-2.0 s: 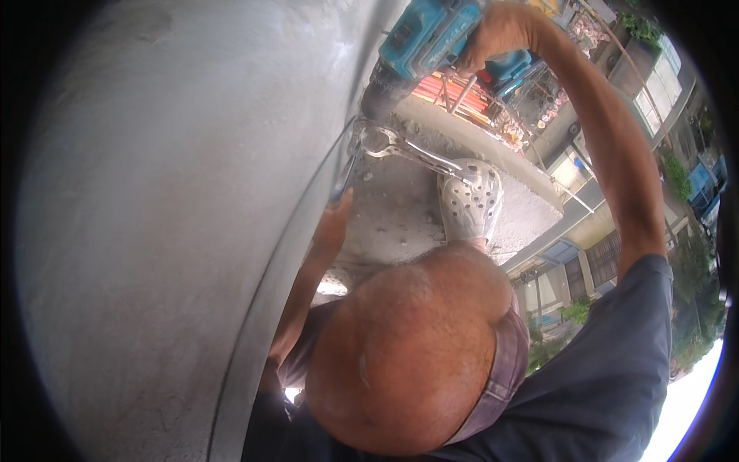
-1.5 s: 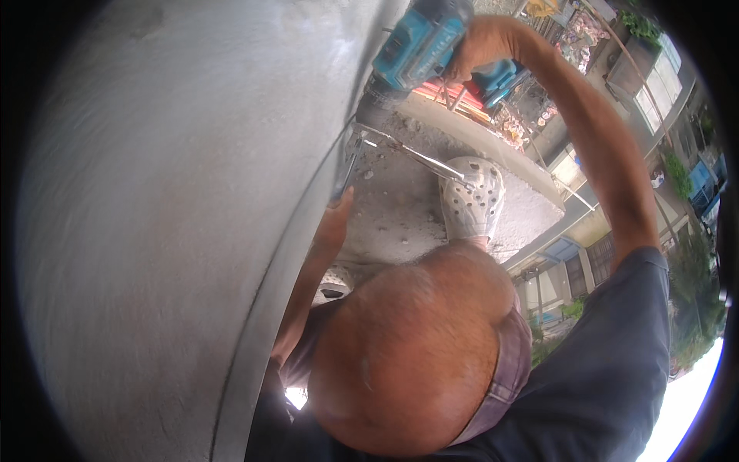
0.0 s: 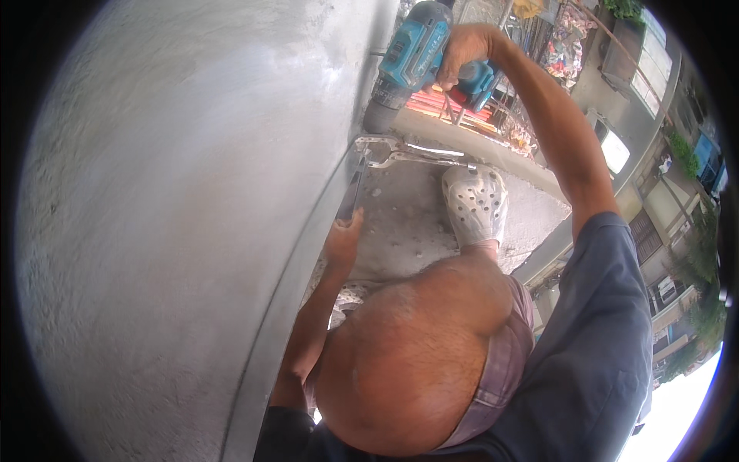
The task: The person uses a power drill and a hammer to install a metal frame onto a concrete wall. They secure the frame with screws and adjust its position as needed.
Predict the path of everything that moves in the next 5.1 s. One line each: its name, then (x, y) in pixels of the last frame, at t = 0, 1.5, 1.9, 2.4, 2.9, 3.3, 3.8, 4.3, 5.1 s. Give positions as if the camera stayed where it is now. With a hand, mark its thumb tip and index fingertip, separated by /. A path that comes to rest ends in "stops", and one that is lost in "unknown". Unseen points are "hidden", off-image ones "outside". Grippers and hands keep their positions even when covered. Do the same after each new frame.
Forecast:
teal cordless drill: (413, 55) (357, 258) (373, 262) (298, 314) (241, 271) stops
black hand riveter with yellow grips: hidden hidden (245, 312) (245, 312) (254, 287) (256, 322) (257, 337) (256, 328) (258, 326)
left hand: (363, 209)/(349, 231) (264, 353)/(261, 304) (261, 350)/(256, 317) (259, 297)/(258, 291) (274, 282)/(275, 282) (283, 309)/(282, 309) (301, 377)/(304, 377) (294, 321)/(293, 320) (292, 321)/(294, 322)
right hand: (453, 90)/(437, 81) (404, 287)/(372, 266) (392, 296)/(392, 257) (322, 340)/(316, 324) (250, 270)/(225, 272) (248, 300)/(222, 288) (253, 325)/(245, 304) (268, 325)/(258, 295) (270, 320)/(262, 294)

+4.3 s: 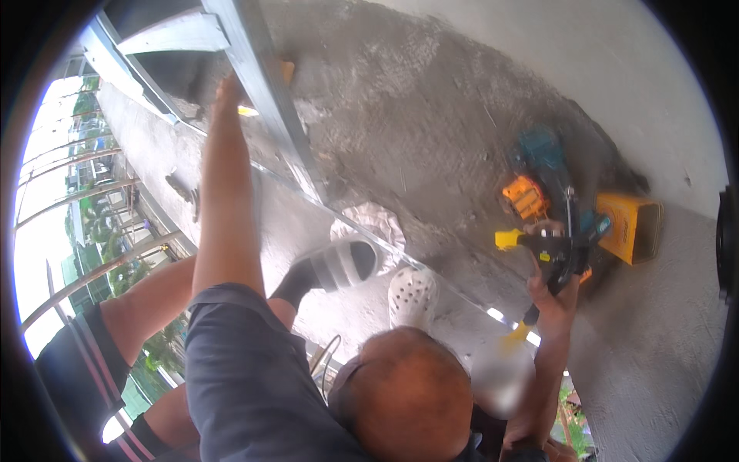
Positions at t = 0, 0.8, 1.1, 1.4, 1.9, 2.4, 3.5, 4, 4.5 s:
black hand riveter with yellow grips: (547, 259) (538, 249) (536, 250) (551, 247) (614, 328) (610, 347) hidden hidden hidden
small blind rivet: hidden hidden hidden hidden (553, 199) (614, 253) hidden hidden hidden
left hand: (256, 78)/(254, 72) (254, 72)/(245, 71) (249, 75)/(244, 73) (178, 91)/(183, 88) (541, 180)/(540, 171) (618, 231)/(606, 223) unknown
right hand: (531, 275)/(544, 236) (522, 262)/(531, 228) (525, 265)/(538, 226) (528, 257)/(526, 240) (578, 304)/(576, 284) (592, 331)/(583, 287) outside outside outside

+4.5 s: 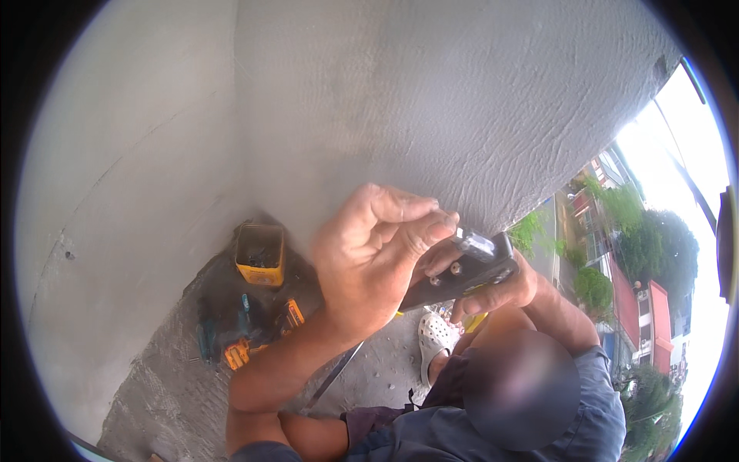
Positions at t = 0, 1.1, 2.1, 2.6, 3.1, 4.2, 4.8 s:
black hand riveter with yellow grips: (464, 275) (362, 253) (222, 293) (209, 278) (243, 290) (277, 310) (252, 338)
small blind rivet: (455, 231) hidden hidden hidden (199, 328) hidden hidden
left hand: (440, 227)/(421, 213) (294, 183)/(305, 189) (240, 313)/(251, 301) (209, 311)/(221, 315) (178, 315)/(190, 315) (228, 315)/(223, 302) (177, 327)/(181, 317)
right hand: (468, 317)/(427, 272) (363, 269)/(368, 266) (235, 315)/(245, 293) (224, 321)/(236, 308) (245, 294)/(251, 288) (295, 305)/(271, 295) (262, 344)/(261, 337)

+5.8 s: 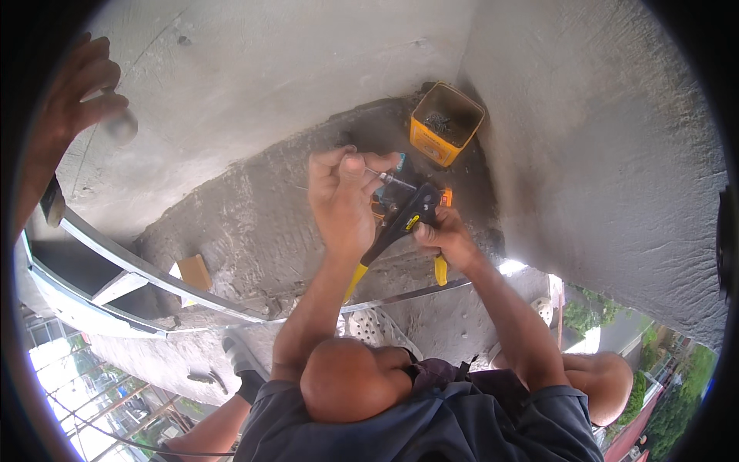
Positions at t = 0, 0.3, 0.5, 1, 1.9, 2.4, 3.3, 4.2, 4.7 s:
black hand riveter with yellow grips: (406, 219) (413, 220) (425, 211) (423, 211) (605, 358) (626, 314) (577, 302) (558, 273) (562, 271)
silver locking C-clamp pliers: hidden hidden hidden hidden hidden hidden (572, 260) (552, 273) (553, 274)
small blind rivet: (373, 172) (382, 172) (384, 161) (379, 161) hidden hidden hidden hidden hidden
left hand: (351, 157)/(350, 151) (364, 159)/(361, 156) (365, 150)/(367, 149) (366, 156)/(380, 147) (564, 384)/(582, 399) (619, 312)/(625, 309) (584, 271)/(579, 266) (556, 285)/(541, 282) (557, 291)/(551, 287)
right hand: (415, 227)/(409, 229) (425, 225)/(418, 225) (433, 217)/(429, 214) (443, 199)/(436, 226) (605, 370)/(609, 340) (627, 326)/(614, 311) (583, 301)/(568, 290) (558, 275)/(551, 274) (563, 271)/(555, 271)

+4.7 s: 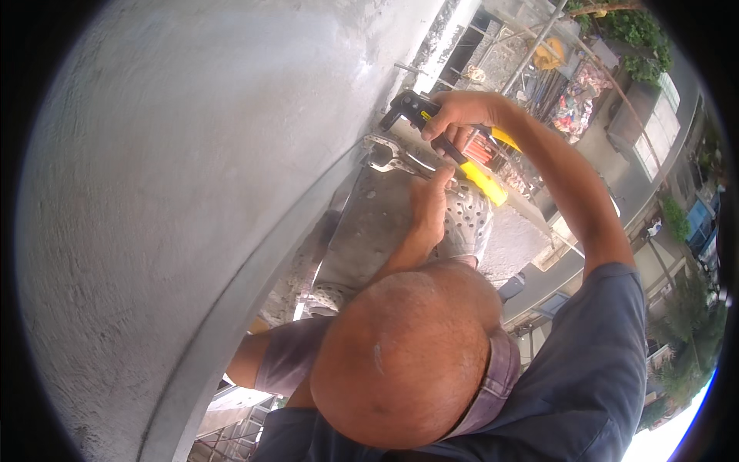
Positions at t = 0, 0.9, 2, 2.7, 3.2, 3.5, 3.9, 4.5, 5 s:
black hand riveter with yellow grips: (436, 132) (422, 140) (421, 152) (423, 135) (417, 150) (421, 148) (399, 133) (409, 126) (406, 132)
left hand: (451, 166)/(448, 160) (440, 182)/(436, 169) (342, 236)/(330, 230) (343, 228)/(332, 236) (340, 229)/(330, 236) (335, 236)/(326, 243) stops
right hand: (428, 138)/(430, 136) (419, 154)/(415, 145) (409, 162)/(417, 159) (407, 141)/(414, 143) (393, 150)/(412, 151) (416, 154)/(406, 146) (413, 147)/(397, 138) (422, 143)/(418, 134) (419, 150)/(415, 143)

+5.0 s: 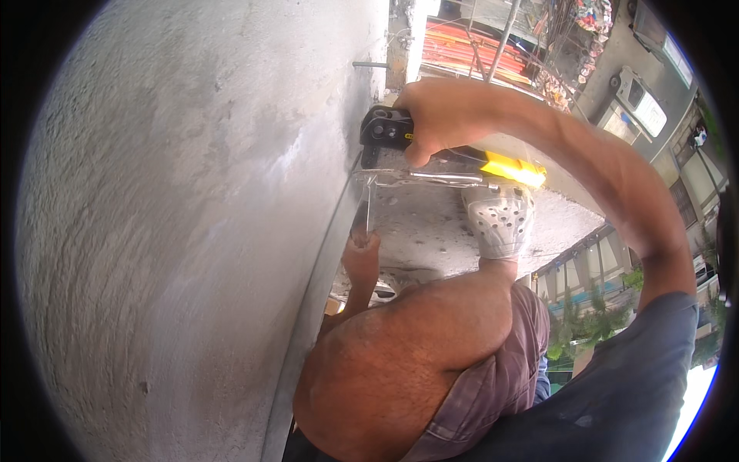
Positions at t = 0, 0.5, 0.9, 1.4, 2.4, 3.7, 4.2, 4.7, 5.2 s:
black hand riveter with yellow grips: (404, 134) (404, 141) (402, 146) (422, 159) (421, 152) (425, 143) (426, 136) stops
silver locking C-clamp pliers: (420, 177) (420, 177) (420, 177) (420, 177) (420, 177) (414, 185) (410, 179) (410, 188) (408, 209)
left hand: (372, 235)/(366, 243) (375, 233)/(367, 242) (377, 232)/(359, 229) (376, 223)/(366, 232) (408, 230)/(387, 217) (453, 185)/(435, 149) (454, 183)/(445, 158) (454, 187)/(441, 169) (446, 190)/(425, 197)
right hand: (425, 160)/(421, 142) (420, 167)/(423, 148) (415, 174)/(427, 153) (405, 175)/(431, 167) (384, 165)/(423, 153) (401, 153)/(417, 146) (400, 152)/(423, 139) (397, 153)/(418, 138) (402, 155)/(411, 132)

